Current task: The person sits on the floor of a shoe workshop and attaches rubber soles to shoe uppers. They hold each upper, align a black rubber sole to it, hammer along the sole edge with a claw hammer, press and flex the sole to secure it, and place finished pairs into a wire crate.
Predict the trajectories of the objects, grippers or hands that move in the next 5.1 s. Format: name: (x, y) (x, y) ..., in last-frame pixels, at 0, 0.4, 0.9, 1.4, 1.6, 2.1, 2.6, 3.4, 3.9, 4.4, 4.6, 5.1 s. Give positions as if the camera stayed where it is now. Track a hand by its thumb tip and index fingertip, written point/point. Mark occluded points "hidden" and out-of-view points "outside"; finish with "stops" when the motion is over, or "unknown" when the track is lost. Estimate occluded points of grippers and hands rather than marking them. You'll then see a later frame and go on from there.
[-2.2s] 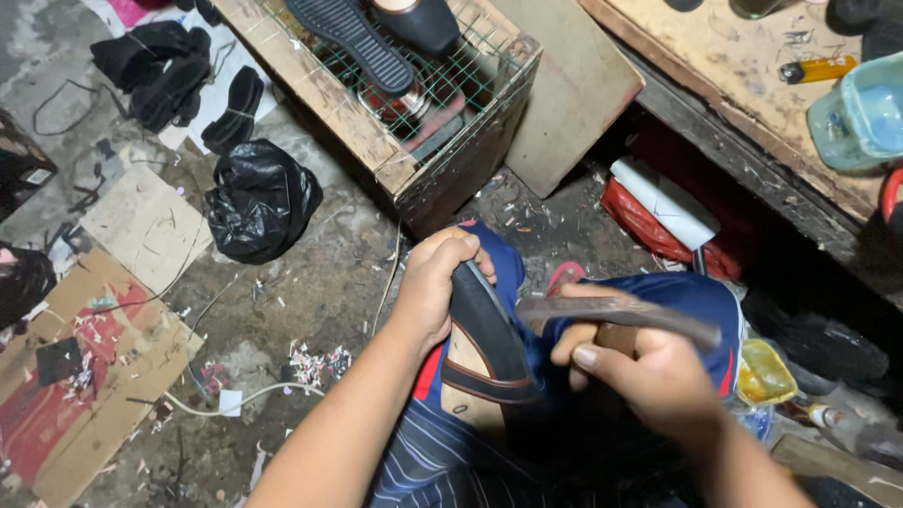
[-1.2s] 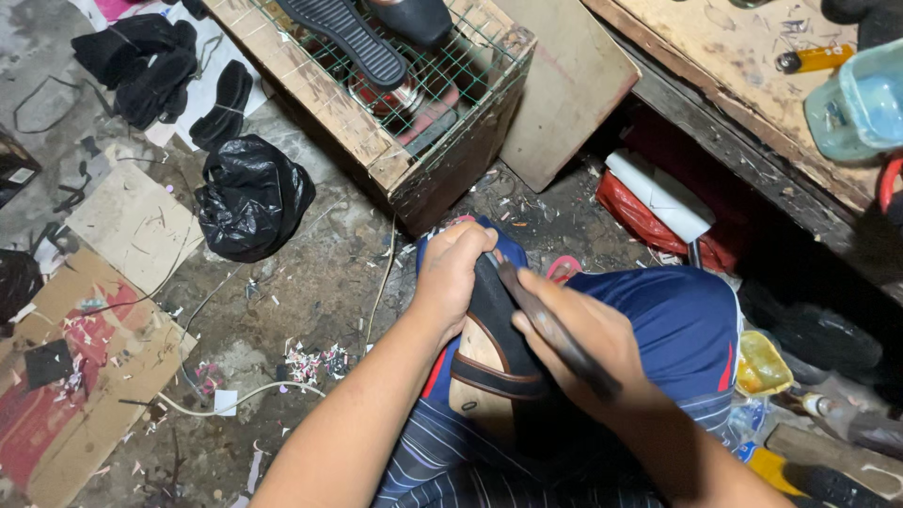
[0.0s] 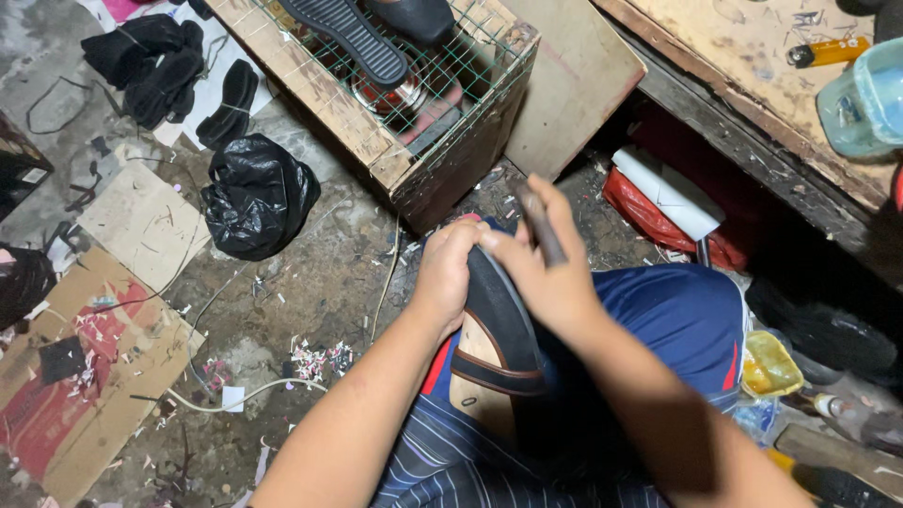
black strap shoe on wooden last: (497, 339) (490, 339) (490, 337) (494, 336) (498, 335) (498, 333) (532, 301) (498, 283) (502, 338) stops
wooden-handled cobbler's hammer: (543, 233) (574, 353) (572, 389) (559, 309) (548, 274) (584, 269) (706, 327) (625, 347) (627, 313) (576, 296) (581, 317) (573, 301)
left hand: (480, 230)/(491, 242) (469, 228)/(481, 247) (469, 230)/(478, 243) (466, 218)/(483, 247) (469, 223)/(491, 253) (441, 185)/(501, 255) (525, 184)/(579, 211) (503, 162)/(522, 216) (490, 203)/(520, 242) (508, 207)/(532, 240) (509, 206)/(529, 240) (502, 208)/(523, 239)
right hand: (491, 239)/(532, 179) (542, 352)/(548, 311) (533, 357)/(535, 314) (527, 313)/(535, 263) (512, 290)/(532, 238) (563, 268)/(577, 256) (627, 331)/(637, 292) (580, 351)/(582, 323) (584, 323)/(602, 265) (537, 288)/(549, 248) stops

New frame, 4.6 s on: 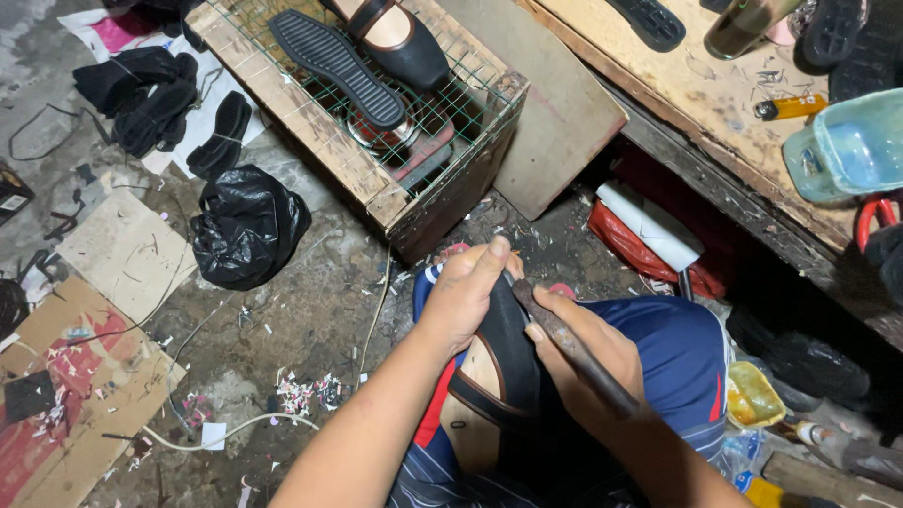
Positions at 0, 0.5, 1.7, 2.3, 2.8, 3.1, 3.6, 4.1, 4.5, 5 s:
black strap shoe on wooden last: (498, 371) (498, 374) (499, 391) (522, 361) (538, 390) (559, 378) (508, 375) (522, 339) (481, 298) (473, 293)
wooden-handled cobbler's hammer: (573, 350) (565, 334) (601, 357) (678, 364) (693, 372) (717, 383) (665, 445) (689, 451) (632, 428) (613, 374)
left hand: (500, 240)/(520, 272) (493, 242)/(513, 271) (515, 308)/(512, 309) (511, 272)/(536, 252) (543, 302)/(576, 267) (538, 324)/(537, 271) (496, 404)/(537, 454) (446, 351)/(493, 323) (486, 302)/(492, 285) (486, 311)/(470, 287)
right hand: (527, 326)/(536, 286) (525, 321)/(535, 283) (565, 359)/(570, 335) (616, 385)/(611, 358) (595, 406)/(614, 387) (603, 399)/(637, 362) (574, 444)/(620, 411) (624, 420)/(659, 414) (560, 425)/(562, 418) (547, 379)/(561, 378)

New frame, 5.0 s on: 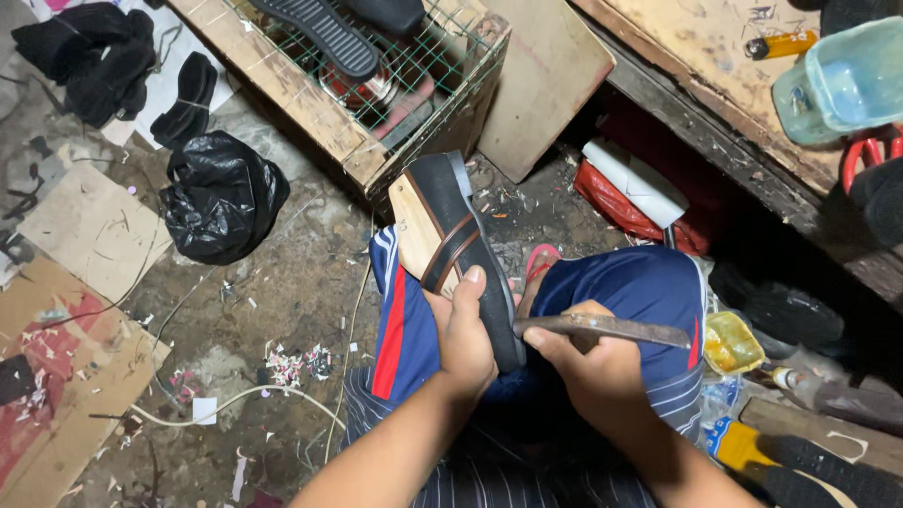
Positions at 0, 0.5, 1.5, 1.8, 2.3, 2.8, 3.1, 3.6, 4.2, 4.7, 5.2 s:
black strap shoe on wooden last: (459, 257) (455, 258) (436, 253) (432, 304) (435, 305) (425, 296) (428, 297) (433, 300) (435, 302) (447, 307) (447, 320)
wooden-handled cobbler's hammer: (600, 330) (574, 264) (556, 330) (527, 351) (589, 326) (587, 376) (601, 392) (542, 348) (556, 364) (548, 358) (602, 398)
left hand: (472, 274)/(455, 251) (474, 283)/(467, 248) (465, 316)/(448, 257) (403, 238)/(366, 202) (400, 209)/(375, 206) (384, 195)/(370, 210) (391, 196)/(371, 203) (414, 200)/(381, 194) (424, 204)/(389, 195) (444, 215)/(410, 201) (446, 226)/(422, 219)
right hand: (535, 338)/(548, 337) (518, 281)/(521, 286) (502, 361)/(514, 304) (504, 336)/(511, 329) (585, 349)/(616, 306) (574, 395)/(569, 375) (562, 406)/(562, 349) (505, 341)/(510, 304) (509, 351)/(507, 310) (505, 342)/(504, 304) (558, 390)/(556, 344)

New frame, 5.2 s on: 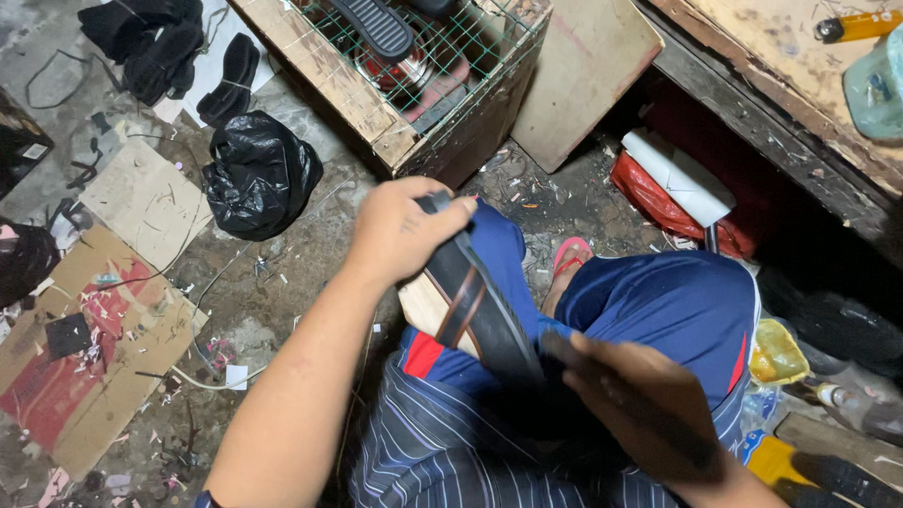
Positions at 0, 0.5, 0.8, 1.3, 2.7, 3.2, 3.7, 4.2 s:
black strap shoe on wooden last: (468, 308) (484, 323) (485, 324) (484, 323) (478, 381) (474, 362) (512, 272) (623, 297)
wooden-handled cobbler's hammer: (624, 398) (559, 344) (546, 332) (552, 339) (611, 374) (598, 356) (639, 303) (792, 304)
left hand: (473, 213)/(449, 205) (483, 207)/(469, 241) (482, 209)/(470, 239) (481, 211)/(470, 240) (552, 248)/(541, 281) (550, 245)/(533, 277) (429, 172)/(457, 186) (572, 282)/(594, 294)
right hand: (578, 387)/(579, 339) (525, 333)/(529, 296) (513, 327)/(519, 282) (507, 318)/(512, 276) (540, 345)/(581, 352) (537, 337)/(562, 328) (597, 289)/(595, 296) (725, 301)/(784, 270)

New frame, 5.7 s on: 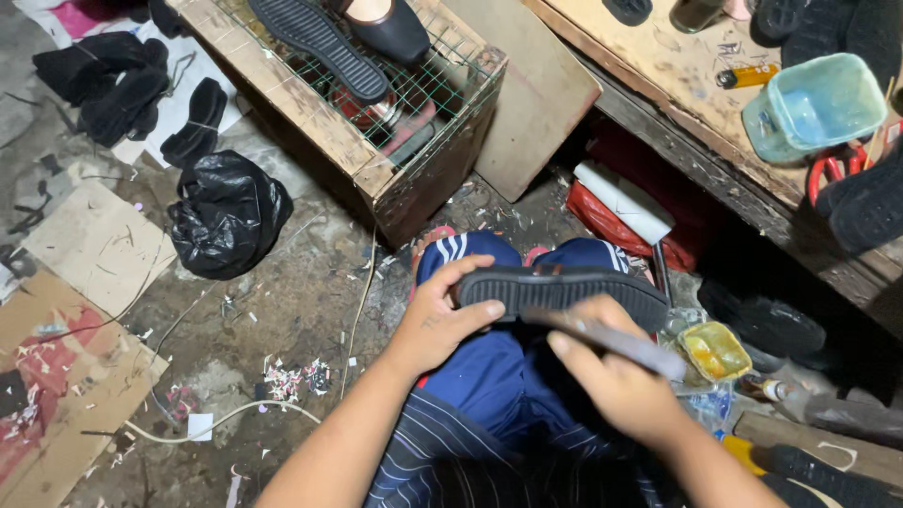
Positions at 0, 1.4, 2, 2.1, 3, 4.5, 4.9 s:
black strap shoe on wooden last: (562, 298) (557, 276) (556, 272) (556, 272) (536, 277) (528, 301) (522, 291)
wooden-handled cobbler's hammer: (604, 340) (733, 322) (581, 316) (627, 311) (654, 313) (599, 418) (602, 416)
left hand: (499, 311)/(493, 261) (502, 309)/(488, 253) (498, 304)/(487, 249) (498, 303)/(487, 251) (484, 270)/(479, 251) (557, 326)/(523, 238) (549, 343)/(528, 248)
right hand: (559, 346)/(561, 324) (596, 366)/(609, 359) (562, 353)/(577, 333) (599, 353)/(611, 342) (641, 368)/(652, 360) (638, 461)/(653, 448) (625, 458)/(645, 450)

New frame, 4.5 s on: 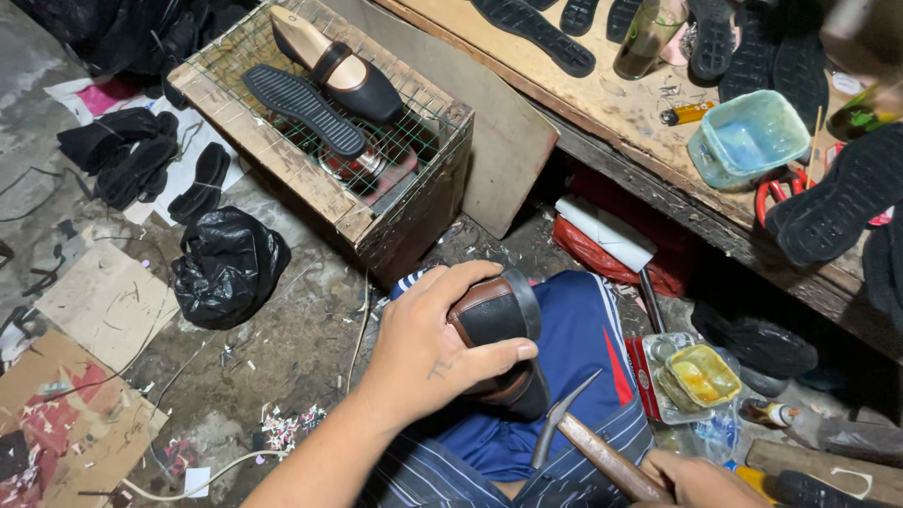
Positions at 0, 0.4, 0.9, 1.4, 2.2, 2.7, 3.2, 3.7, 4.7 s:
black strap shoe on wooden last: (501, 332) (491, 323) (566, 383) (564, 315) (560, 324) (542, 331) (521, 318) (525, 312) (521, 242)
wooden-handled cobbler's hammer: (604, 454) (606, 451) (604, 451) (602, 451) (602, 451) (602, 451) (592, 439) (511, 352) hidden
left hand: (530, 355)/(494, 272) (521, 372)/(494, 281) (523, 451)/(537, 338) (526, 339)/(515, 256) (439, 294)/(482, 298) (474, 323)/(477, 287) (459, 332)/(456, 299) (461, 332)/(458, 299) (484, 264)/(503, 259)
right hand: (648, 499)/(662, 485) (633, 496)/(654, 487) (687, 382)/(610, 373) (624, 434)/(644, 357) (637, 421)/(639, 348) (634, 393)/(627, 340) (616, 491)/(631, 467) (523, 398)/(534, 355) (512, 410)/(559, 316)

